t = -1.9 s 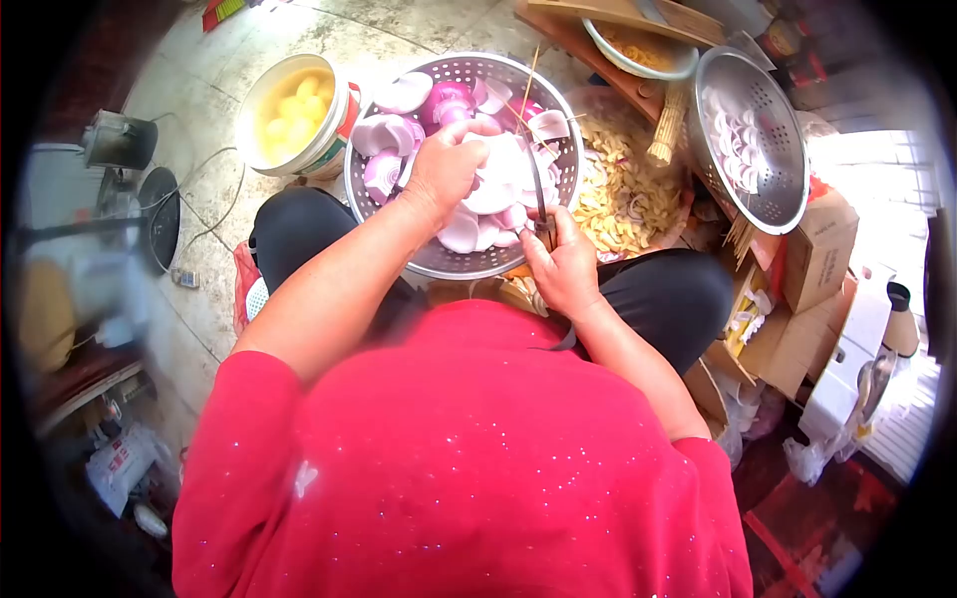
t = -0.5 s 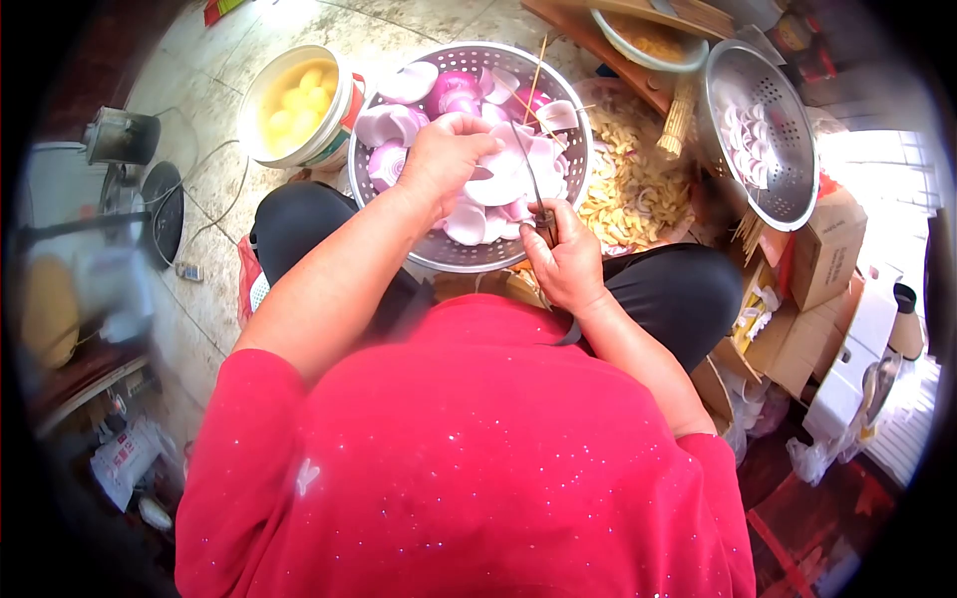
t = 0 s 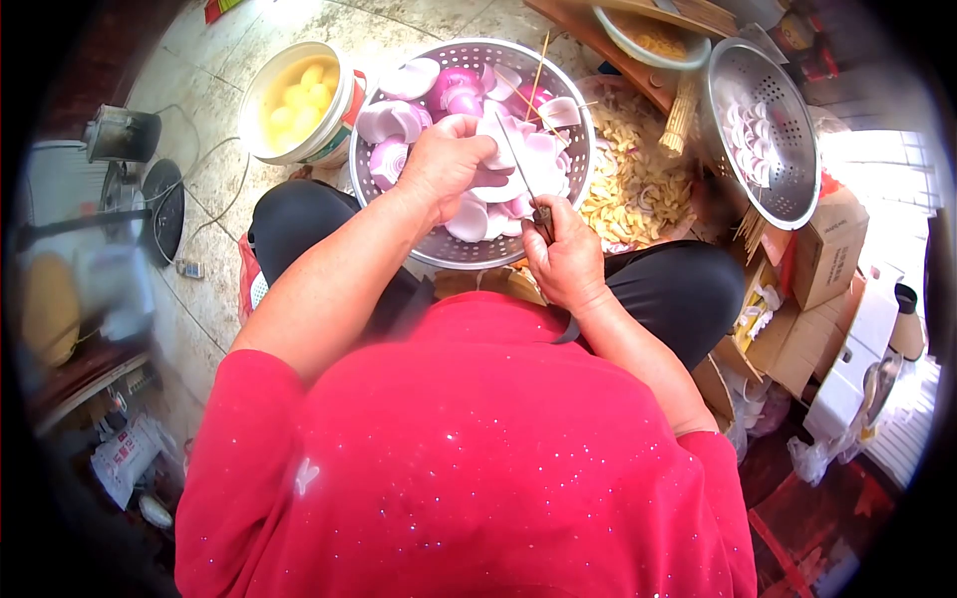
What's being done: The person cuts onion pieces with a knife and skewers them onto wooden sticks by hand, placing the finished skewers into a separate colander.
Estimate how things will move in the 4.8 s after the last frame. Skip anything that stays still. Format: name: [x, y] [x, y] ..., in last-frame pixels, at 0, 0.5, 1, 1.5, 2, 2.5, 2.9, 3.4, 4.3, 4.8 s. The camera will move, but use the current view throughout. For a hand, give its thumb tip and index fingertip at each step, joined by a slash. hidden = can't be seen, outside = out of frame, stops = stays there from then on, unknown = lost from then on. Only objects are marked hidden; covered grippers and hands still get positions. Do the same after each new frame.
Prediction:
knife with wooden handle: [528, 188] [536, 190] [554, 175] [567, 184] [642, 183] [529, 209] [527, 198] [531, 197] [540, 190] [533, 194]
pale onion layer: [496, 144] [509, 156] [512, 177] [518, 184] hidden hidden hidden hidden hidden hidden
left hand: [498, 144]/[500, 133] [507, 158]/[509, 147] [508, 182]/[522, 170] [514, 186]/[524, 170] [474, 149]/[468, 130] [481, 155]/[476, 141] [492, 156]/[486, 143] [491, 152]/[486, 137] [494, 154]/[488, 134] [503, 155]/[496, 134]
right hand: [529, 225]/[538, 203] [533, 225]/[544, 206] [531, 209]/[542, 196] [536, 213]/[538, 212] [614, 194]/[620, 192] [530, 242]/[539, 222] [532, 236]/[542, 217] [532, 234]/[544, 219] [525, 227]/[534, 219] [522, 232]/[532, 224]

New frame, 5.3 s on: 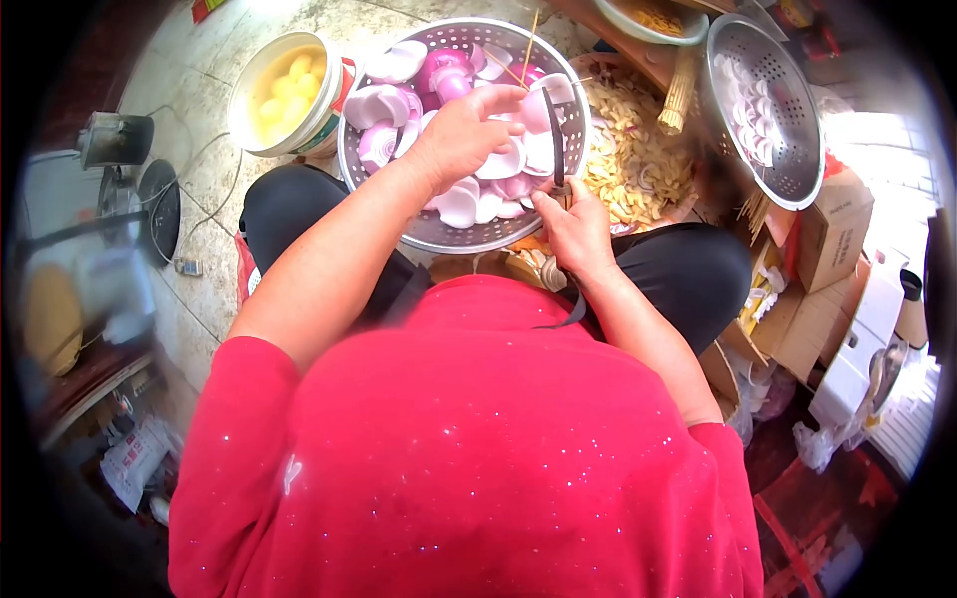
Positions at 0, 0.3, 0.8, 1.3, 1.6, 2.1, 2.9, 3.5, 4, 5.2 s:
knife with wooden handle: [559, 164] [551, 163] [516, 190] [517, 183] [517, 182] [531, 172] [523, 176] [547, 167] [536, 167] [507, 186]
pale onion layer: hidden hidden hidden hidden hidden hidden hidden hidden [468, 187] [484, 146]
left hand: [522, 128]/[525, 101] [482, 149]/[474, 122] [469, 139]/[460, 131] [472, 134]/[464, 118] [476, 131]/[472, 122] [485, 133]/[480, 116] [491, 140]/[483, 126] [473, 142]/[468, 125] [454, 198]/[454, 172] [466, 143]/[462, 131]
right hand: [534, 193]/[541, 193] [531, 202]/[539, 197] [513, 228]/[523, 214] [515, 224]/[527, 209] [515, 224]/[524, 209] [517, 212]/[528, 201] [516, 215]/[528, 200] [528, 201]/[535, 193] [520, 206]/[529, 192] [509, 224]/[517, 211]

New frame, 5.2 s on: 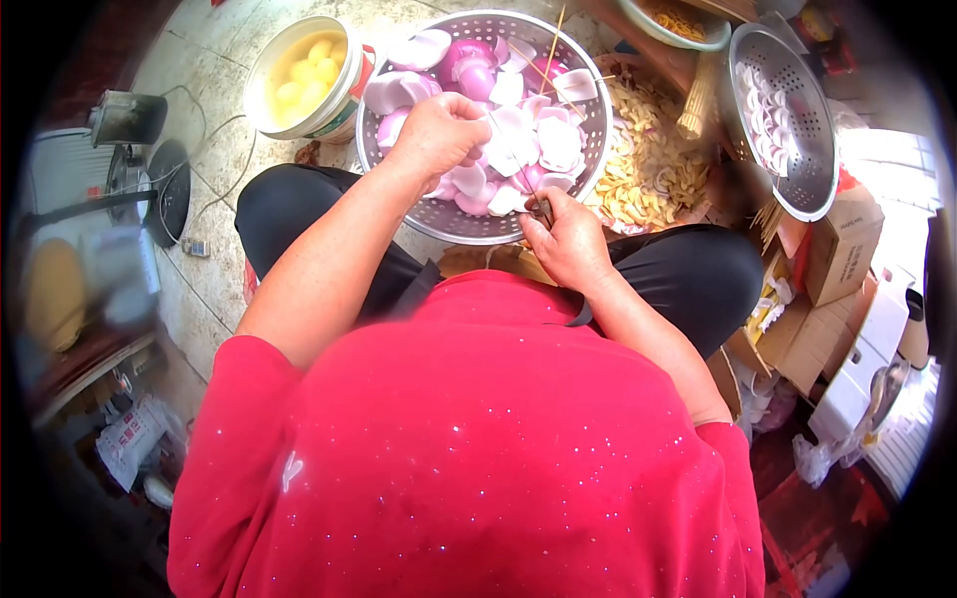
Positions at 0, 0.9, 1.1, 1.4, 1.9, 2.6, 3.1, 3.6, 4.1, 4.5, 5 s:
knife with wooden handle: [528, 179] [550, 169] [539, 171] [525, 177] [522, 174] [534, 172] [532, 174] [532, 177] [540, 173] [549, 169] [531, 176]
pale onion layer: hidden [476, 156] [485, 158] [494, 132] [502, 133] [511, 136] [511, 137] [510, 139] [506, 149] hidden hidden
left hand: [489, 133]/[485, 121] [462, 159]/[465, 145] [470, 153]/[467, 139] [487, 130]/[482, 119] [495, 126]/[489, 118] [496, 122]/[492, 117] [494, 119]/[493, 121] [495, 120]/[493, 121] [497, 142]/[499, 133] [494, 162]/[498, 143] [506, 157]/[518, 138]

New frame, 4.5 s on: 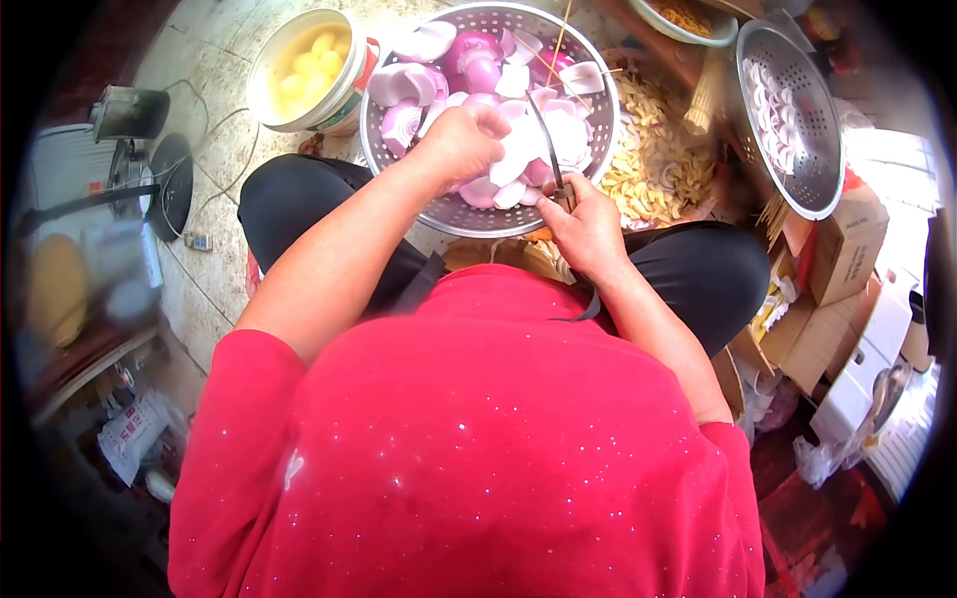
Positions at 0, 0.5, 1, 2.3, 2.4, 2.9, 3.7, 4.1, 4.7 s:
knife with wooden handle: [555, 161] [538, 168] [542, 166] [636, 168] [639, 177] [634, 157] [583, 150] [556, 166] [562, 158]
pale onion layer: [508, 158] [511, 146] [514, 133] [514, 133] [513, 128] hidden hidden hidden hidden
layered red onion chunk: hidden hidden hidden hidden hidden hidden [482, 177] [499, 147] [524, 159]
left hand: [500, 154]/[503, 135] [512, 149]/[524, 129] [511, 131]/[520, 116] [487, 161]/[490, 146] [486, 152]/[490, 134] [457, 174]/[458, 160] [482, 208]/[472, 173] [508, 171]/[484, 140] [522, 178]/[513, 113]
right hand: [543, 203]/[551, 192] [533, 212]/[542, 196] [543, 205]/[551, 186] [621, 171]/[625, 181] [629, 168]/[633, 179] [605, 171]/[609, 167] [567, 187]/[571, 181] [534, 186]/[539, 180] [557, 171]/[549, 163]

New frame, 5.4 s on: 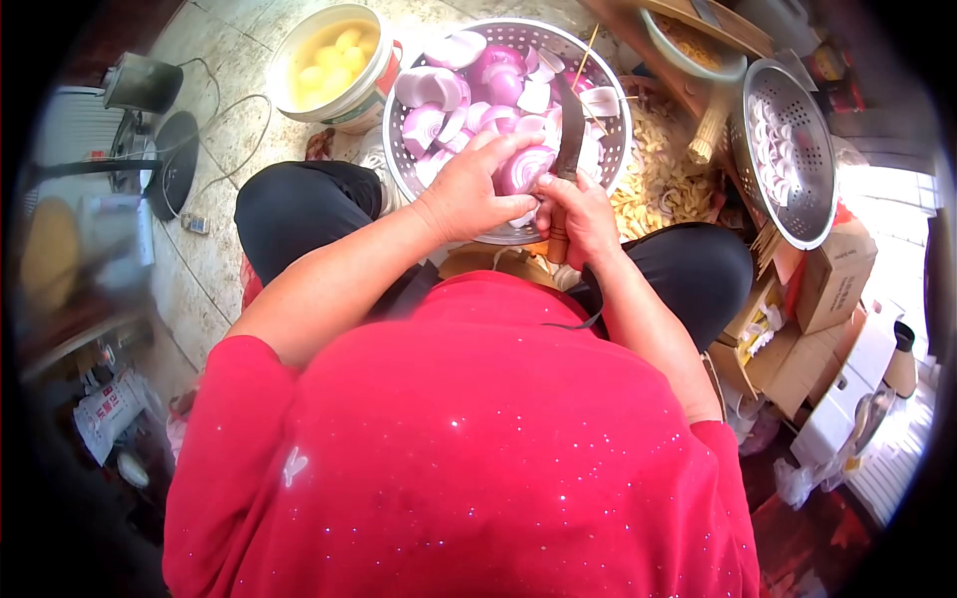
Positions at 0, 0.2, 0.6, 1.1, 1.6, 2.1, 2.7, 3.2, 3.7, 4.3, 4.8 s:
knife with wooden handle: [567, 164] [562, 161] [559, 165] [557, 168] [526, 175] [491, 199] stops
layered red onion chunk: [526, 170] [522, 170] [527, 178] [528, 179] [472, 115] [490, 127] [513, 166] [489, 124] [504, 148] [506, 153] [455, 105]
left hand: [524, 203]/[535, 138] [522, 200]/[529, 136] [528, 211]/[535, 151] [529, 210]/[531, 152] [463, 129]/[466, 103] [471, 141]/[484, 114] [505, 172]/[527, 158] [474, 141]/[492, 125] [488, 164]/[510, 143] [492, 169]/[518, 152] [441, 120]/[447, 98]
right hand: [544, 178]/[541, 176] [540, 175]/[538, 176] [533, 177]/[536, 179] [542, 187]/[536, 184] [511, 202]/[515, 182] [532, 191]/[535, 166] [519, 194]/[518, 184] [536, 148]/[540, 150] [504, 183]/[500, 167] [511, 178]/[511, 171] [490, 199]/[484, 173]

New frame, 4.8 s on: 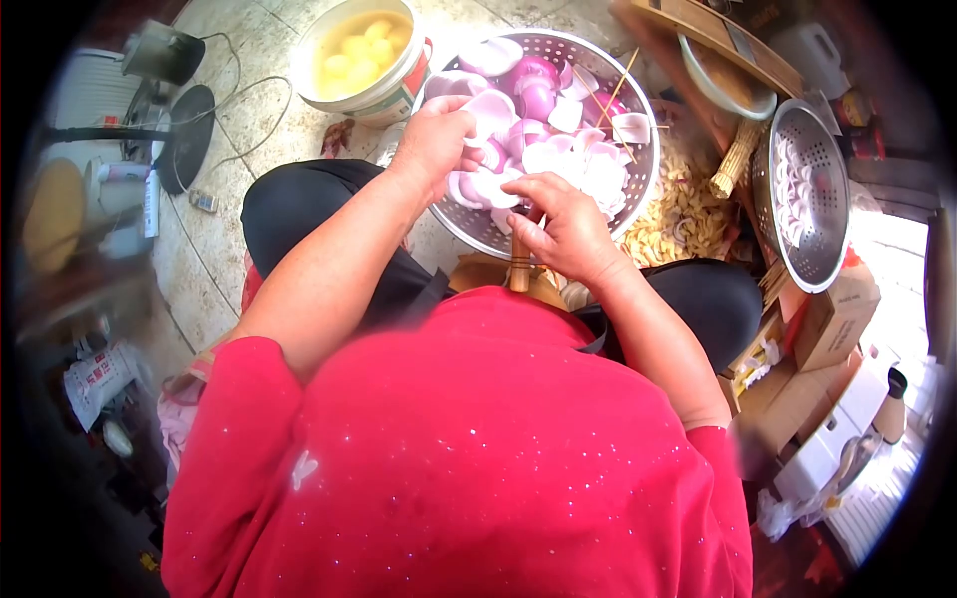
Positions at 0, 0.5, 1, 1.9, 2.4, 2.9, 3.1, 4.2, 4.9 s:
knife with wooden handle: [522, 224] [523, 206] [587, 192] [578, 189] [577, 183] [602, 189] [600, 187] [592, 189] [575, 200]
layered red onion chunk: [487, 115] [487, 110] [496, 103] [549, 152] [555, 155] [568, 173] [559, 158] hidden hidden
left hand: [472, 130]/[479, 107] [474, 121]/[471, 102] [478, 113]/[478, 96] [539, 142]/[537, 130] [540, 140]/[540, 127] [563, 170]/[572, 157] [553, 152]/[551, 135] [528, 173]/[529, 164] [533, 154]/[530, 149]
right hand: [515, 219]/[511, 191] [517, 235]/[525, 186] [581, 202]/[602, 154] [575, 228]/[581, 182] [578, 224]/[581, 183] [586, 228]/[601, 190] [587, 224]/[605, 189] [576, 223]/[596, 197] [567, 234]/[582, 201]

